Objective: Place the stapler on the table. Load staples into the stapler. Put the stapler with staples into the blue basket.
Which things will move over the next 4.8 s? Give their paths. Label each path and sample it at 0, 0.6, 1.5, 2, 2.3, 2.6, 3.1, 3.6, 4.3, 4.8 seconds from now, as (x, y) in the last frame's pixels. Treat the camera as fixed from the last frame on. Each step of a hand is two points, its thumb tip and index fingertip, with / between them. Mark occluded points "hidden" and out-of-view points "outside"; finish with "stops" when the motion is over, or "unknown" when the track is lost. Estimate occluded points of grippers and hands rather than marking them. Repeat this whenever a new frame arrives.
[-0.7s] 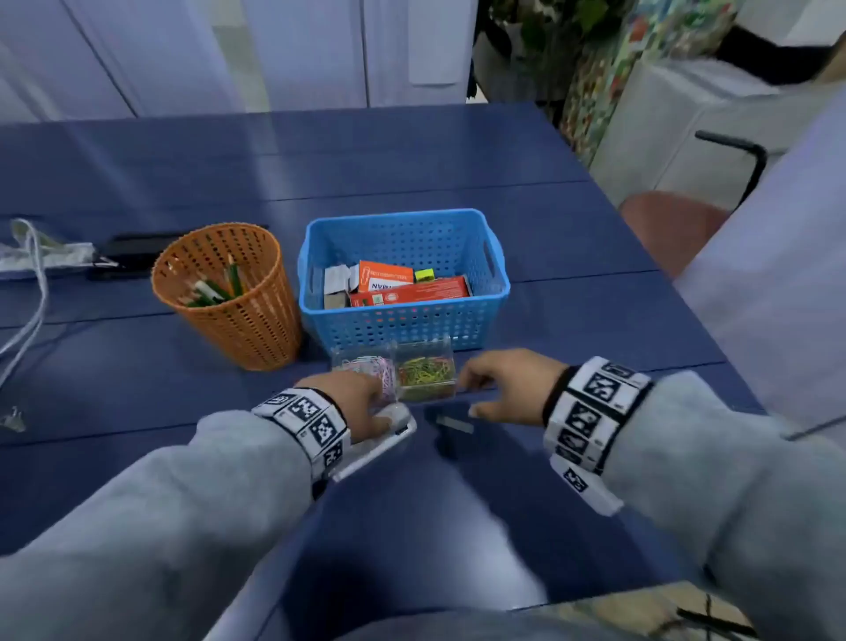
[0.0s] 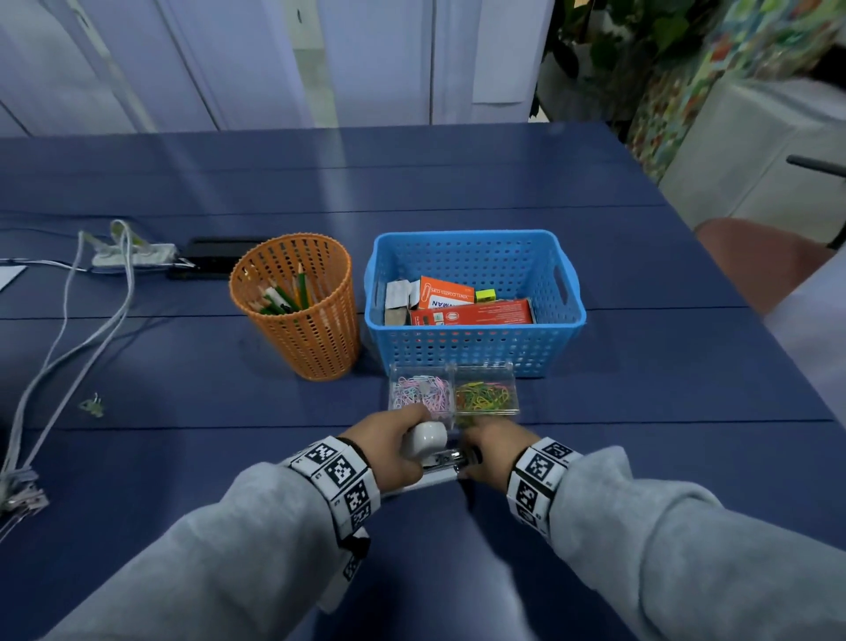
white stapler: (432, 461) (403, 467) (432, 466) (432, 466) (429, 468) (426, 468) (419, 466) (416, 468) (394, 463) (440, 448)
strip of staples: hidden hidden (511, 456) (485, 442) (464, 448) (460, 451) hidden hidden hidden hidden
left hand: (424, 463)/(432, 438) (325, 470)/(317, 450) (395, 475)/(408, 448) (397, 478)/(410, 453) (396, 480)/(410, 454) (395, 481)/(411, 453) (395, 481)/(411, 454) (395, 480)/(411, 453) (322, 477)/(326, 449) (437, 457)/(433, 426)
right hand: (460, 473)/(458, 450) (459, 467)/(463, 454) (520, 474)/(522, 442) (485, 448)/(480, 441) (457, 455)/(455, 442) (458, 457)/(456, 442) (437, 463)/(440, 448) (431, 465)/(441, 449) (444, 471)/(450, 460) (454, 471)/(458, 444)

